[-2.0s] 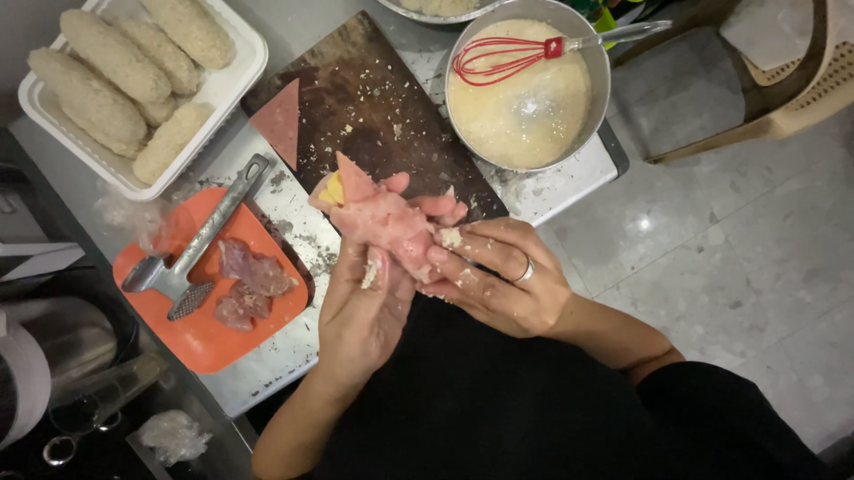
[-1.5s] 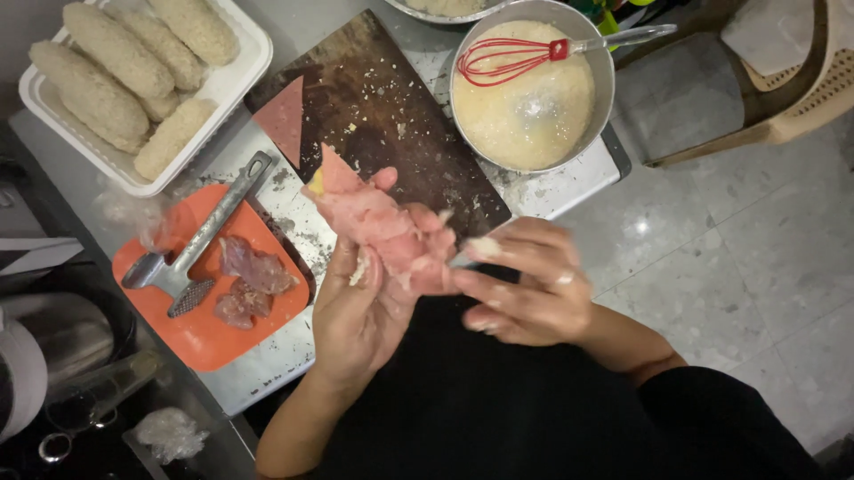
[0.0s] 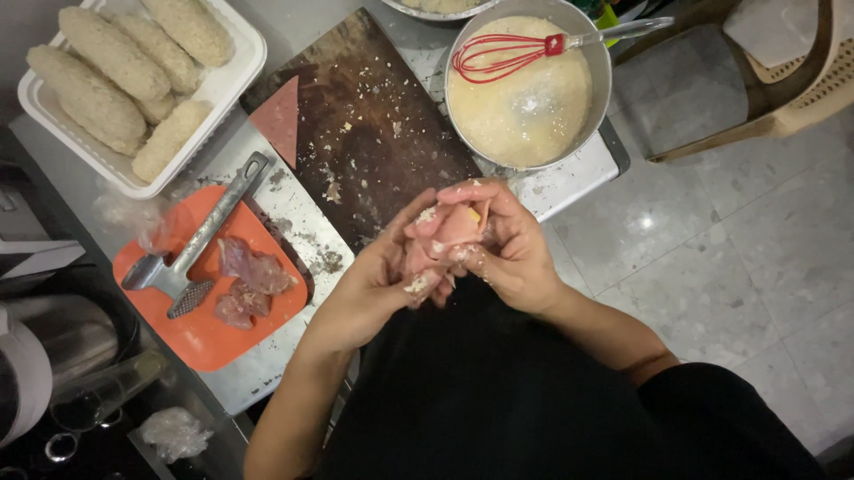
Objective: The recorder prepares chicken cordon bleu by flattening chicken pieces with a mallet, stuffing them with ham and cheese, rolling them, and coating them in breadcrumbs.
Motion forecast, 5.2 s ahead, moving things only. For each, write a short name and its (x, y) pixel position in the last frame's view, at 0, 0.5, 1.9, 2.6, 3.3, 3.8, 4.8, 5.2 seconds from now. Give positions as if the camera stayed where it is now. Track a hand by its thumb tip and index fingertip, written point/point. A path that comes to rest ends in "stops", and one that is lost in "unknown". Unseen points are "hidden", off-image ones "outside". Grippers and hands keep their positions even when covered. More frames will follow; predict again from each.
raw chicken roll with ham and cheese: (447, 229) (451, 264) (445, 294) (436, 309) (520, 162) (542, 145) (600, 133) (592, 130)
left hand: (439, 275)/(433, 195) (433, 277)/(446, 293) (437, 288)/(453, 300) (387, 277)/(455, 303) (514, 192)/(491, 132) (484, 172)/(470, 134) (547, 178)/(542, 138) (575, 196)/(598, 143)
right hand: (455, 251)/(452, 197) (468, 282)/(442, 234) (460, 298)/(436, 285) (490, 307)/(481, 224) (545, 151)/(516, 117) (561, 101)/(489, 115) (639, 78)/(530, 81) (644, 84)/(511, 85)

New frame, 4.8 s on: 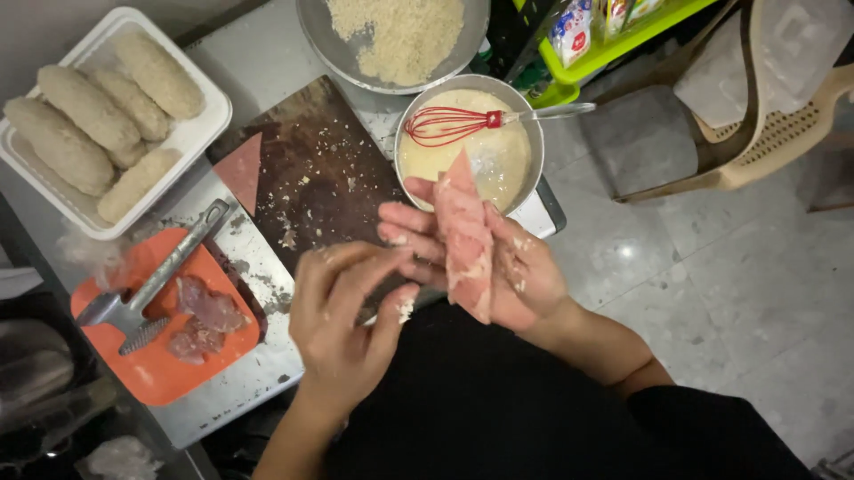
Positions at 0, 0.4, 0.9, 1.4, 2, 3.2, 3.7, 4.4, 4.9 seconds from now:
raw chicken roll with ham and cheese: (466, 237) (435, 250) (507, 177) (349, 220) (351, 202) (432, 252) (451, 169) (416, 181) (427, 200)
left hand: (412, 280)/(395, 252) (426, 303)/(431, 267) (289, 244)/(284, 208) (309, 215)/(356, 180) (300, 222)/(348, 187) (390, 254)/(374, 209) (340, 228)/(318, 184) (329, 226)/(312, 190) (333, 227)/(315, 190)
right hand: (488, 199)/(411, 185) (464, 222)/(380, 197) (535, 153)/(497, 139) (345, 246)/(347, 187) (368, 244)/(364, 190) (458, 245)/(402, 245) (447, 186)/(445, 156) (424, 191)/(412, 168) (428, 202)/(425, 191)

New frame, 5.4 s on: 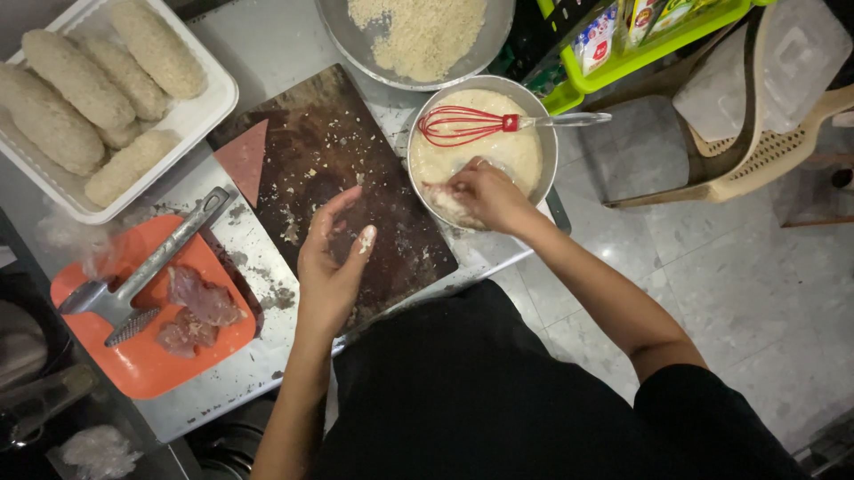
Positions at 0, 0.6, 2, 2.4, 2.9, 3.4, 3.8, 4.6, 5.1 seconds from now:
raw chicken roll with ham and cheese: (448, 201) (446, 195) (443, 195) (456, 191) (473, 179) (467, 162) (316, 261) (337, 254) (322, 254)
metal bowl of breadcrumbs: (415, 20) (415, 20) (415, 20) (431, 12) (358, 58) (321, 220) (314, 233) stops
left hand: (373, 232)/(356, 192) (368, 232)/(351, 193) (358, 158)/(346, 134) (379, 60)/(364, 54) (287, 124)/(272, 88) (267, 284)/(262, 264) (259, 292)/(209, 271) (305, 218)/(301, 192) (307, 282)/(309, 243)
right hand: (455, 199)/(449, 192) (450, 212)/(448, 187) (454, 210)/(450, 188) (469, 192)/(455, 180) (481, 197)/(467, 167) (470, 186)/(460, 144) (357, 263)/(330, 246) (346, 233)/(312, 211) (350, 243)/(340, 234)

